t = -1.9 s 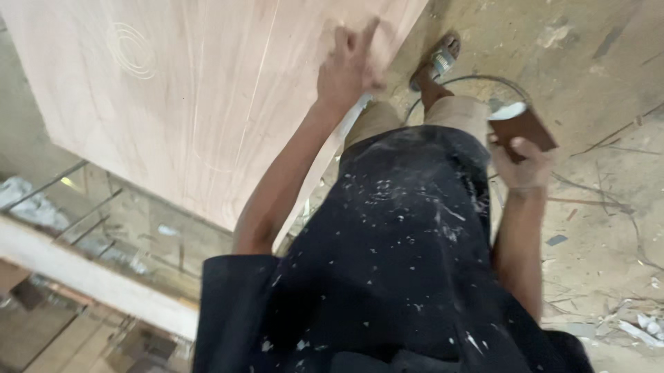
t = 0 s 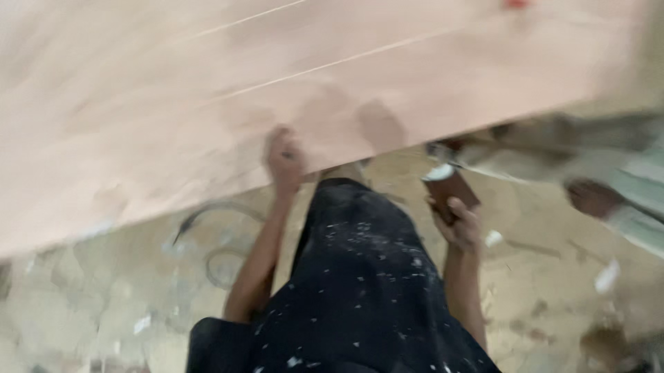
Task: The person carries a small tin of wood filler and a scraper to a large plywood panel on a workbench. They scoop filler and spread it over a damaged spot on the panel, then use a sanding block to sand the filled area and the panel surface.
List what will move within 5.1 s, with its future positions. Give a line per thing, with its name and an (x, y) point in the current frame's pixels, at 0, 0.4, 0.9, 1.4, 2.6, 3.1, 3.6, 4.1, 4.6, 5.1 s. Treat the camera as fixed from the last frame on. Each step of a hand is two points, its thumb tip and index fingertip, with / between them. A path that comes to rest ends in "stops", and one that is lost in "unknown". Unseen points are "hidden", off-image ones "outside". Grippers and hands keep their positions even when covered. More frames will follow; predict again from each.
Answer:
brown flat filler spreader: (450, 192) (594, 140) outside outside outside outside outside outside outside outside
small dark pen: (286, 155) (316, 128) (349, 97) (473, 104) (556, 78) (560, 76) (561, 70) (561, 65) (562, 61) (563, 59)
left hand: (291, 138)/(287, 124) (322, 99)/(326, 85) (347, 97)/(338, 88) (467, 105)/(447, 99) (548, 87)/(542, 93) (549, 88)/(543, 85) (554, 84)/(544, 84) (553, 78)/(544, 75) (550, 78)/(543, 73) (552, 73)/(545, 68)
right hand: (453, 199)/(448, 180) (597, 153)/(592, 126) outside outside outside outside outside outside outside outside

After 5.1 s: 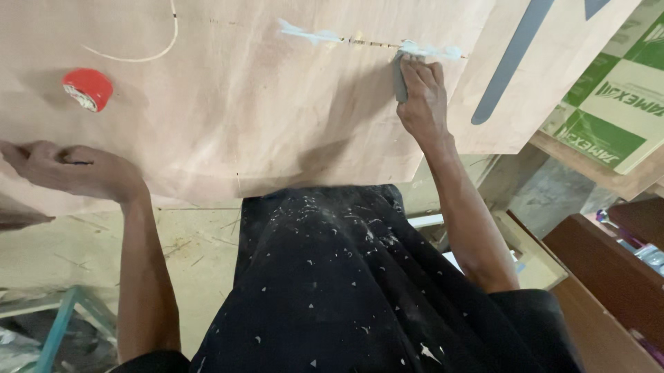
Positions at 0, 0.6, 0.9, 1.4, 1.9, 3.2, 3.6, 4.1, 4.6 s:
brown flat filler spreader: (402, 77) (411, 53) (388, 63) (429, 65) (384, 55) (399, 99) (427, 88) (413, 94) (400, 103)
small dark pen: (79, 163) (88, 160) (85, 158) (91, 155) (91, 149) (95, 155) hidden hidden hidden
left hand: (58, 153)/(65, 145) (64, 154)/(72, 144) (65, 152)/(70, 142) (66, 150)/(68, 138) (71, 149)/(67, 134) (82, 159)/(75, 139) (277, 119)/(276, 107) (344, 93)/(341, 80) (344, 88)/(339, 80)
right hand: (411, 97)/(406, 64) (415, 67)/(409, 39) (399, 75)/(393, 42) (427, 71)/(415, 45) (392, 66)/(385, 44) (396, 100)/(393, 78) (425, 87)/(428, 73) (409, 93)/(414, 83) (393, 101)/(398, 92)

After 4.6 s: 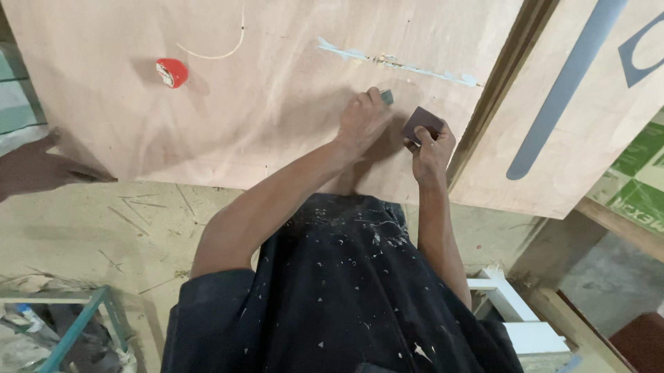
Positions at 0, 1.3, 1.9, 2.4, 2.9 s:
brown flat filler spreader: (422, 126) (358, 97) (352, 99) (310, 112) (310, 112)
small grey metal scraper blade: (385, 97) (389, 95) (411, 103) (395, 67) (398, 83)
small dark pen: hidden hidden (333, 113) (204, 159) (207, 159)
left hand: (374, 113)/(370, 106) (347, 109)/(340, 111) (344, 113)/(341, 115) (202, 145)/(205, 153) (204, 145)/(206, 150)
right hand: (418, 127)/(423, 120) (390, 99)/(389, 88) (411, 106)/(407, 94) (399, 77)/(399, 62) (415, 86)/(407, 69)

